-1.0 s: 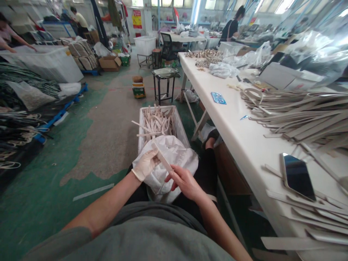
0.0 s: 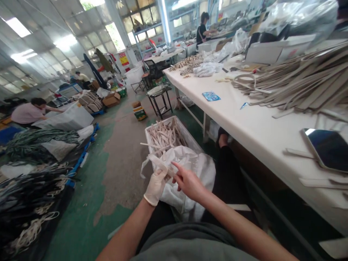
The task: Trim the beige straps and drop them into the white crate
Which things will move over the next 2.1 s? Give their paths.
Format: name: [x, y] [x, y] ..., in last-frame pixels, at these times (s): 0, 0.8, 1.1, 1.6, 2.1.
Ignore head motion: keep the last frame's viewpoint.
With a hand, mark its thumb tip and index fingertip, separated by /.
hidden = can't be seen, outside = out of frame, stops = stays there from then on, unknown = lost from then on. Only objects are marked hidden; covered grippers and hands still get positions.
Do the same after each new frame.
beige strap: [162, 165] [168, 181] [170, 185] [174, 185] [166, 194]
left hand: [165, 168]/[167, 168] [166, 178]/[167, 179] [163, 178]/[163, 178] [178, 190]/[181, 190] [146, 165]/[146, 161]
right hand: [177, 178]/[171, 165] [178, 188]/[178, 198] [181, 192]/[184, 202] [180, 193]/[180, 198] [224, 233]/[211, 219]

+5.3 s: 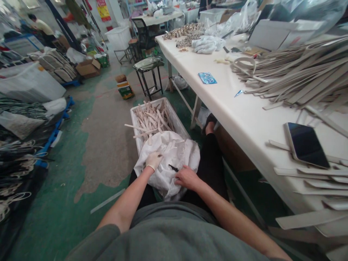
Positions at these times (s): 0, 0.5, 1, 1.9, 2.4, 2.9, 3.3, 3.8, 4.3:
left hand: [163, 157]/[163, 157] [158, 158]/[159, 157] [163, 151]/[165, 152] [149, 128]/[156, 133] [177, 164]/[180, 163] [186, 181]/[183, 174] [185, 170]/[179, 168] [185, 179]/[185, 175] [192, 188]/[189, 189]
right hand: [176, 183]/[178, 182] [177, 180]/[177, 180] [178, 175]/[177, 174] [169, 160]/[160, 165] [178, 141]/[172, 142] [182, 136]/[175, 139] [174, 138]/[168, 143] [177, 135]/[171, 139] [186, 130]/[179, 135]

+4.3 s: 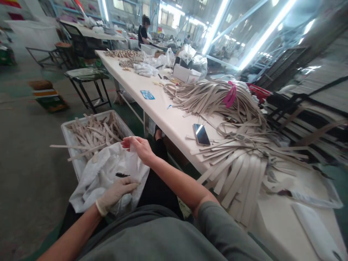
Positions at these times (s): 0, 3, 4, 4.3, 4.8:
tied bundle of beige straps: [245, 159] [245, 159] [227, 133] [225, 127] [226, 124]
left hand: [140, 186]/[139, 188] [141, 173]/[140, 174] [146, 171]/[144, 171] [133, 170]/[133, 168] [115, 170]/[117, 168]

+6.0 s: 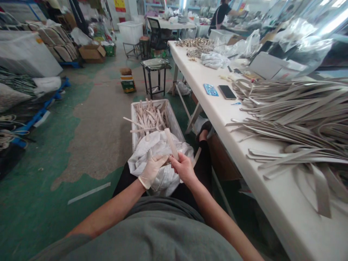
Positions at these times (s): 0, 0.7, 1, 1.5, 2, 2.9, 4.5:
beige strap: [174, 151] [173, 159] [171, 160] [166, 151] [151, 144] [149, 148] [159, 162]
left hand: [168, 156]/[170, 155] [159, 143]/[159, 148] [167, 153]/[166, 156] [165, 150]/[168, 154] [149, 140]/[154, 140] [142, 144]/[143, 140] [162, 165]/[167, 168]
right hand: [170, 156]/[171, 160] [180, 171]/[180, 181] [175, 167]/[174, 175] [175, 158]/[174, 144] [166, 156]/[165, 142] [165, 163]/[163, 165] [168, 171]/[163, 170]

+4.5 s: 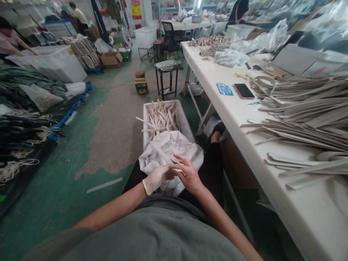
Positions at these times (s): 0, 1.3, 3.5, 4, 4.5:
beige strap: [167, 160] [183, 175] hidden hidden hidden
left hand: [171, 164]/[176, 168] [179, 171]/[182, 167] unknown
right hand: [176, 170]/[171, 169] [196, 156]/[187, 156] [187, 158]/[183, 158] [188, 150]/[185, 148] [177, 158]/[176, 156]

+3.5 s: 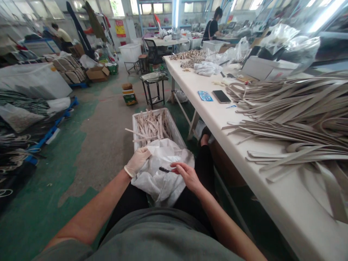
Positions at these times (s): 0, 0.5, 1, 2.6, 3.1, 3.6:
right hand: [176, 165]/[173, 166] [177, 156]/[174, 155] [166, 166]/[166, 164] [236, 171]/[224, 158] [282, 155]/[276, 157] outside

